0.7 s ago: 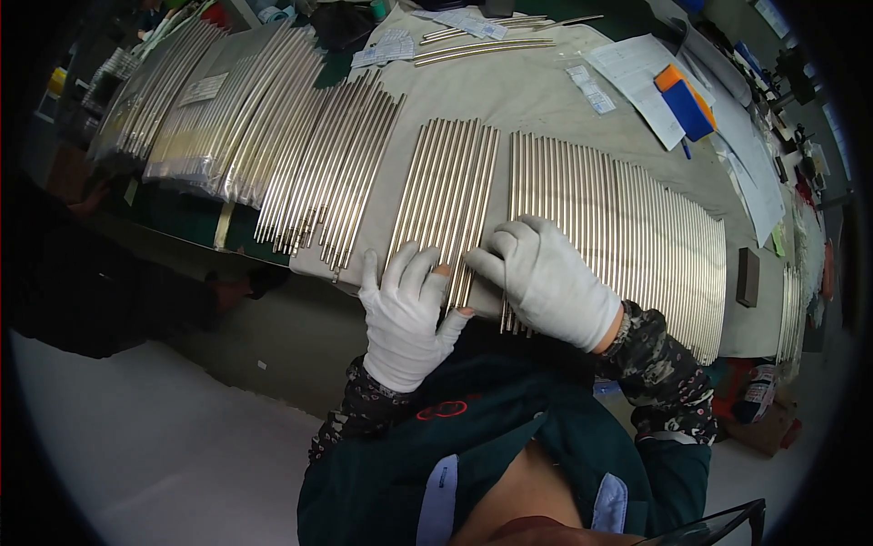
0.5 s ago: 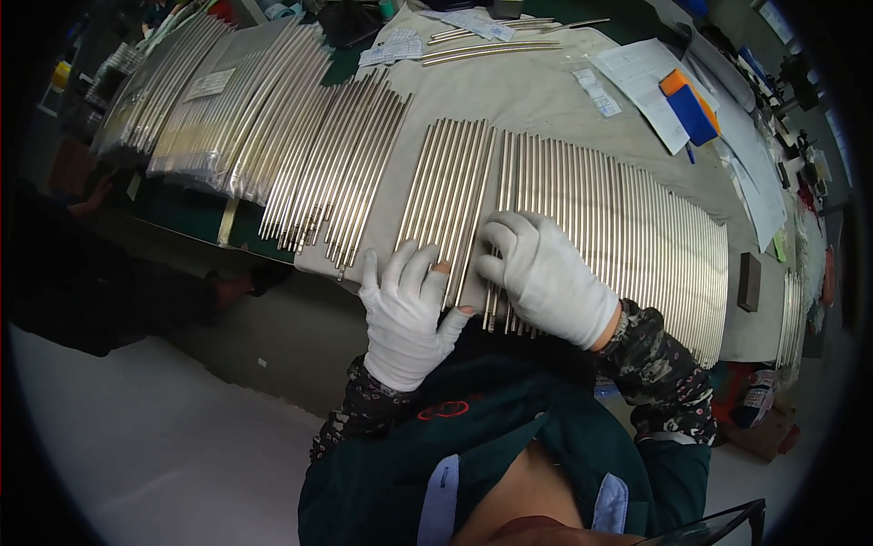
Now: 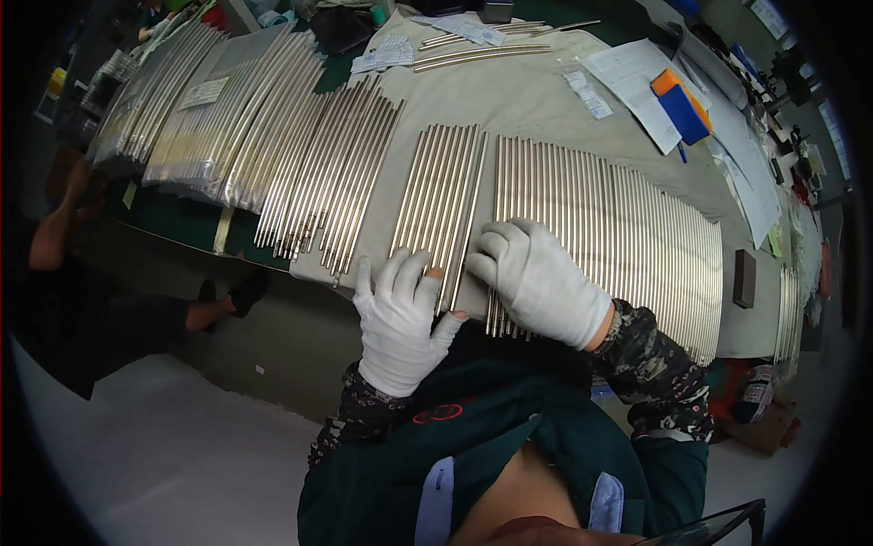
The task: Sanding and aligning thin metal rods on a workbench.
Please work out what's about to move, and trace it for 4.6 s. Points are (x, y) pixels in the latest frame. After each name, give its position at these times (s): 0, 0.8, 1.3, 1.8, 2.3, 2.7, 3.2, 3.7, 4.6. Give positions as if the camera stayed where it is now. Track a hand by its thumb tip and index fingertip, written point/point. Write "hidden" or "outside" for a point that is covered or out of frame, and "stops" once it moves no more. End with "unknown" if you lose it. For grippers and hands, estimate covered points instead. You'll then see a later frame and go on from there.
small bunch of thin metal rods: (435, 210) (435, 213) (439, 211) (440, 207) (440, 207) (450, 211) (436, 191) stops
wide bunch of thin metal rods: (672, 268) (672, 268) (672, 268) (672, 268) (672, 268) (672, 268) (672, 268) (672, 268) (689, 275)
left hand: (471, 311)/(433, 274) (491, 335)/(488, 275) (499, 325)/(472, 269) (487, 316)/(461, 275) (493, 327)/(494, 265) (504, 321)/(479, 264) (469, 309)/(462, 271) (463, 299)/(454, 260) (463, 297)/(452, 257)
right hand: (490, 283)/(484, 266) (540, 421)/(527, 410) (571, 373)/(564, 362) (588, 361)/(587, 351) (619, 354)/(624, 348) (620, 352)/(624, 345) (686, 328)/(694, 321) (706, 327)/(705, 321) (697, 326)/(697, 322)

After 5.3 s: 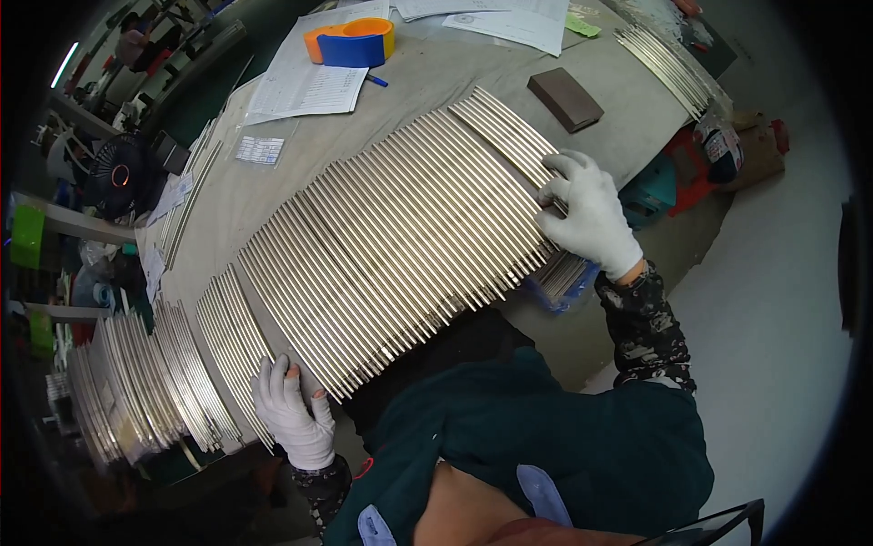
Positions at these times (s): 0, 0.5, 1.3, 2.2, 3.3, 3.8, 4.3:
wide bunch of thin metal rods: (510, 150) (508, 150) (509, 157) (497, 173) (481, 178) (468, 185) (458, 190)
right hand: (557, 206)/(550, 201) (543, 213)/(538, 203) (527, 224)/(525, 219) (506, 246)/(505, 234) (486, 279)/(471, 279) (471, 291)/(449, 289) (459, 300)/(440, 297)

